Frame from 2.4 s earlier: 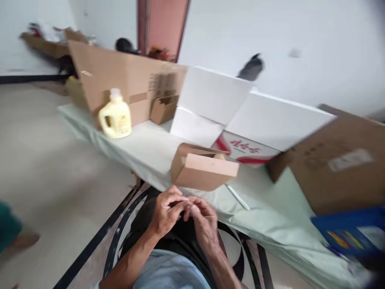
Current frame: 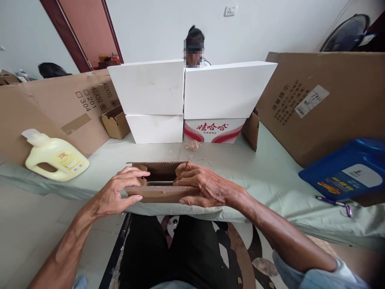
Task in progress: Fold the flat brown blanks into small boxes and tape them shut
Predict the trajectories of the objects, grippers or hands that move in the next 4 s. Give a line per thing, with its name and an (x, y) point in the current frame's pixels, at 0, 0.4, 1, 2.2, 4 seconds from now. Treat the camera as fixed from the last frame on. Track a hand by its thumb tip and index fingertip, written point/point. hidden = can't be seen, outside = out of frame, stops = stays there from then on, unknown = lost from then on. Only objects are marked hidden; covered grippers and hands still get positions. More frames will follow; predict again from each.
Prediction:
small brown cardboard box: (161, 185) (164, 182) (163, 179) (153, 195) (158, 190)
left hand: (140, 192)/(143, 191) (133, 191)/(150, 182) (139, 172)/(130, 162) (161, 162)/(164, 161) unknown
right hand: (178, 202)/(175, 195) (179, 193)/(180, 177) (184, 181)/(186, 170) (181, 195)/(178, 196) (196, 197)/(187, 192)

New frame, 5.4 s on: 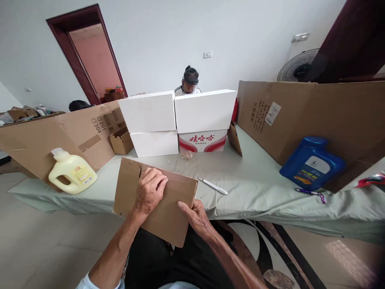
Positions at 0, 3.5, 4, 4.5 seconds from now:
small brown cardboard box: (156, 201) (234, 142) stops
left hand: (165, 177)/(167, 182) (113, 228)/(109, 236) (120, 165)/(123, 163) (126, 140)/(121, 137)

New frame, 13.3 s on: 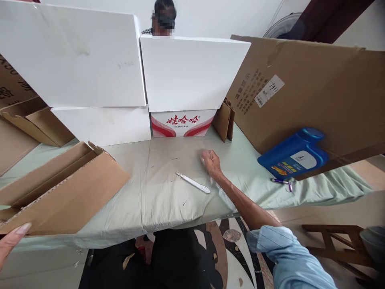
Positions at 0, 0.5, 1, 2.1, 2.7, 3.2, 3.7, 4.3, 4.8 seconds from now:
crumpled wad of clear tape: (205, 156) (188, 169) (160, 185) (163, 196) (157, 202) (166, 143) (157, 141) stops
right hand: (201, 151)/(203, 156) (190, 154)/(185, 163) (164, 172)/(155, 184) (159, 193)/(155, 203) (160, 205)/(154, 206) (164, 141)/(166, 144) (167, 129)/(167, 133) (182, 180)/(185, 180) (187, 180)/(187, 180)

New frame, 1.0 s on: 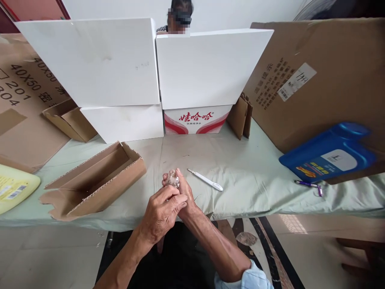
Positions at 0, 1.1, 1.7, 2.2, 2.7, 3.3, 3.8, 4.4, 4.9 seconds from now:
crumpled wad of clear tape: (173, 179) (175, 189) (170, 195) (179, 140) (170, 138) stops
left hand: (185, 200)/(190, 200) (170, 194)/(175, 185) (173, 198)/(173, 193) (123, 207)/(114, 195) unknown
right hand: (177, 167)/(168, 178) (173, 186)/(168, 196) (173, 197)/(167, 198) (177, 138)/(179, 141) (180, 126)/(180, 130) (195, 176)/(197, 177) (199, 177)/(200, 177) (209, 179)/(206, 180) (210, 179)/(207, 180)

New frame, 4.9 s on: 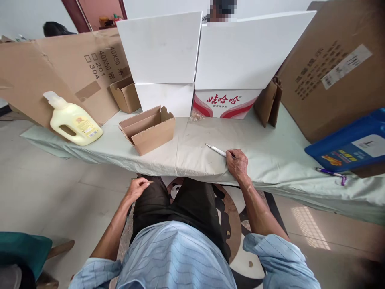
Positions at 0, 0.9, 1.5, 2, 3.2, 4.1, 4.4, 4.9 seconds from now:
small brown cardboard box: (148, 131) (148, 131) (161, 134) (177, 152) (172, 142) (172, 134) (173, 130) (172, 128)
white craft knife: (220, 152) (220, 152) (220, 152) (220, 152) hidden (222, 133) (197, 112) (180, 117)
left hand: (150, 182)/(147, 182) (137, 144)/(125, 123) (135, 131)/(132, 124) unknown
right hand: (227, 152)/(224, 154) (229, 151)/(228, 153) (202, 150)/(213, 127) (191, 157)/(196, 128) (181, 135)/(186, 120) (223, 137)/(224, 144) (201, 115)/(203, 123) (185, 115)/(189, 122)

